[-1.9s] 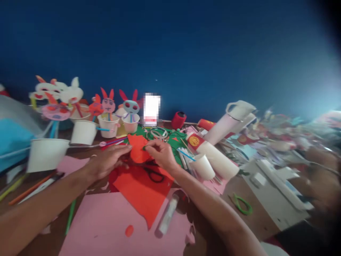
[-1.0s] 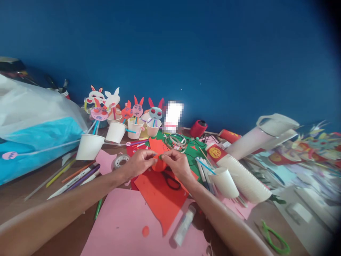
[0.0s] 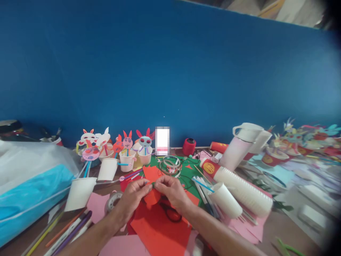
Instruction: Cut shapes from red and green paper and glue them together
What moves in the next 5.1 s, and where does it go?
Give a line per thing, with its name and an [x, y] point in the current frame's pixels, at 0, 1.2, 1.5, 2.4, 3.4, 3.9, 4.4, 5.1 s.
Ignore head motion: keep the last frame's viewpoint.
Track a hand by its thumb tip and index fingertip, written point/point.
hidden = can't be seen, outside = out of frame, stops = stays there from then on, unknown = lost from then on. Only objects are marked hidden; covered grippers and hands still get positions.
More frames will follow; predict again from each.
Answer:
round red paper cutout: [152, 196] [156, 191] [157, 189] [153, 182] [153, 178] [151, 181] hidden hidden
small green paper cutout: [153, 185] [157, 180] [159, 179] [163, 174] [163, 174] [164, 174] [165, 174] [159, 182]
right hand: [155, 184]/[158, 188] [161, 179]/[160, 183] [162, 177]/[162, 182] [167, 174]/[167, 178] [167, 174]/[165, 177] [167, 173]/[166, 178] [168, 173]/[168, 176] [162, 181]/[163, 185]

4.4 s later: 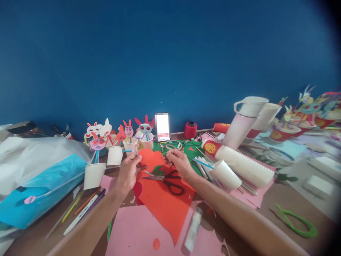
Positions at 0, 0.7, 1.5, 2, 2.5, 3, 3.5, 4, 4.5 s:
small green paper cutout: [165, 155] [159, 163] hidden hidden hidden hidden hidden hidden hidden
white glue stick: [193, 229] [193, 229] [193, 229] [193, 229] [193, 229] [193, 229] [193, 229] [194, 231] [177, 199]
left hand: [145, 157]/[144, 153] [155, 168]/[162, 161] [147, 160]/[149, 158] [133, 149]/[133, 147] [104, 140]/[103, 137] [107, 140]/[107, 138] [119, 148]/[120, 145] [147, 159]/[150, 158] [152, 163]/[154, 164]
right hand: [167, 154]/[167, 157] [162, 162]/[163, 165] [166, 155]/[166, 159] [165, 156]/[166, 160] [163, 159]/[164, 163] [163, 162]/[163, 165] [173, 148]/[171, 150] [195, 231]/[187, 216] unknown

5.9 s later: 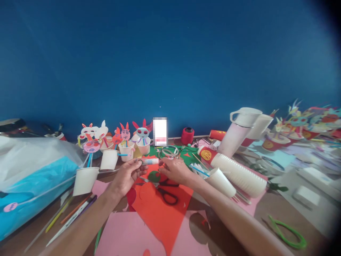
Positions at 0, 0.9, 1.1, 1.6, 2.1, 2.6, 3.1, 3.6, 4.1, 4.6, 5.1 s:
white glue stick: [151, 161] [152, 166] [145, 159] [147, 161] [147, 162] [148, 163] [149, 164] [150, 165] [151, 164] [166, 150] [157, 164]
left hand: [143, 163]/[143, 161] [152, 171]/[154, 172] [145, 163]/[147, 162] [147, 165]/[150, 166] [150, 167]/[152, 168] [150, 167]/[154, 166] [151, 169]/[156, 165] [152, 170]/[154, 169] [153, 170]/[155, 169] [145, 167]/[146, 165] [146, 168]/[146, 162]
right hand: [161, 169]/[160, 164] [158, 162]/[157, 166] [152, 170]/[154, 166] [155, 167]/[151, 177] [157, 167]/[152, 179] [158, 165]/[154, 180] [157, 169]/[150, 184] [160, 167]/[152, 181] [156, 170]/[155, 173] [171, 152]/[168, 150] [161, 167]/[157, 162]

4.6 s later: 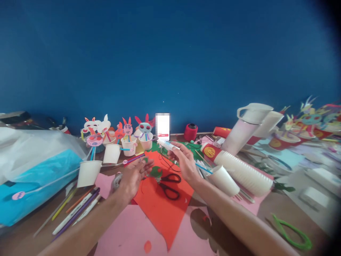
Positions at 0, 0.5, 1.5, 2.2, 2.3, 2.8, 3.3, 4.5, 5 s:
white glue stick: [168, 146] [159, 159] stops
left hand: [147, 162]/[148, 160] [148, 163]/[148, 157] [152, 165]/[153, 156] stops
right hand: [174, 148]/[171, 146] [163, 163]/[159, 158] stops

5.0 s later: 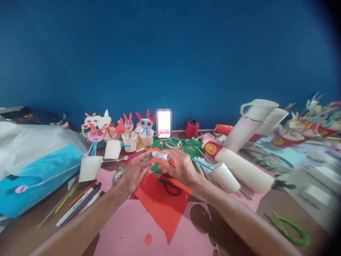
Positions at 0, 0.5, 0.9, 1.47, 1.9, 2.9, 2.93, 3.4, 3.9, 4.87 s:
right hand: [163, 160]/[160, 154] [163, 161]/[160, 154] [163, 162]/[160, 155] [163, 160]/[160, 154] [163, 162]/[159, 156] [163, 163]/[159, 156] [163, 163]/[159, 156] [164, 160]/[160, 154] [162, 163]/[159, 157] [167, 154]/[163, 149]

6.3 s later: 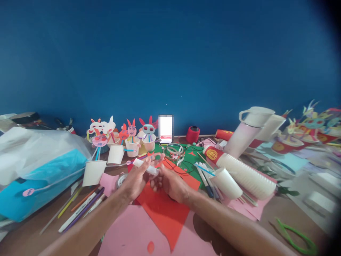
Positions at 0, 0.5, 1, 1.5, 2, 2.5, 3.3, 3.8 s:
small green paper cutout: [158, 158] [159, 158] [159, 159] [158, 159] [159, 159] [157, 153] [150, 151] [162, 161]
white glue stick: [146, 167] [146, 167] [147, 168] [146, 168] [146, 167] [152, 162] [170, 214] [170, 214]
left hand: [153, 158]/[162, 152] [153, 160]/[161, 153] [153, 160]/[160, 153] [153, 158]/[162, 153] [152, 158]/[161, 153] [150, 162]/[157, 154] [135, 148]/[152, 148] [146, 156]/[162, 158]
right hand: [161, 166]/[152, 180] [159, 166]/[153, 184] [160, 166]/[153, 183] [160, 166]/[153, 183] [159, 167]/[152, 182] [161, 166]/[158, 175] [169, 177]/[168, 176] [168, 164]/[165, 163]

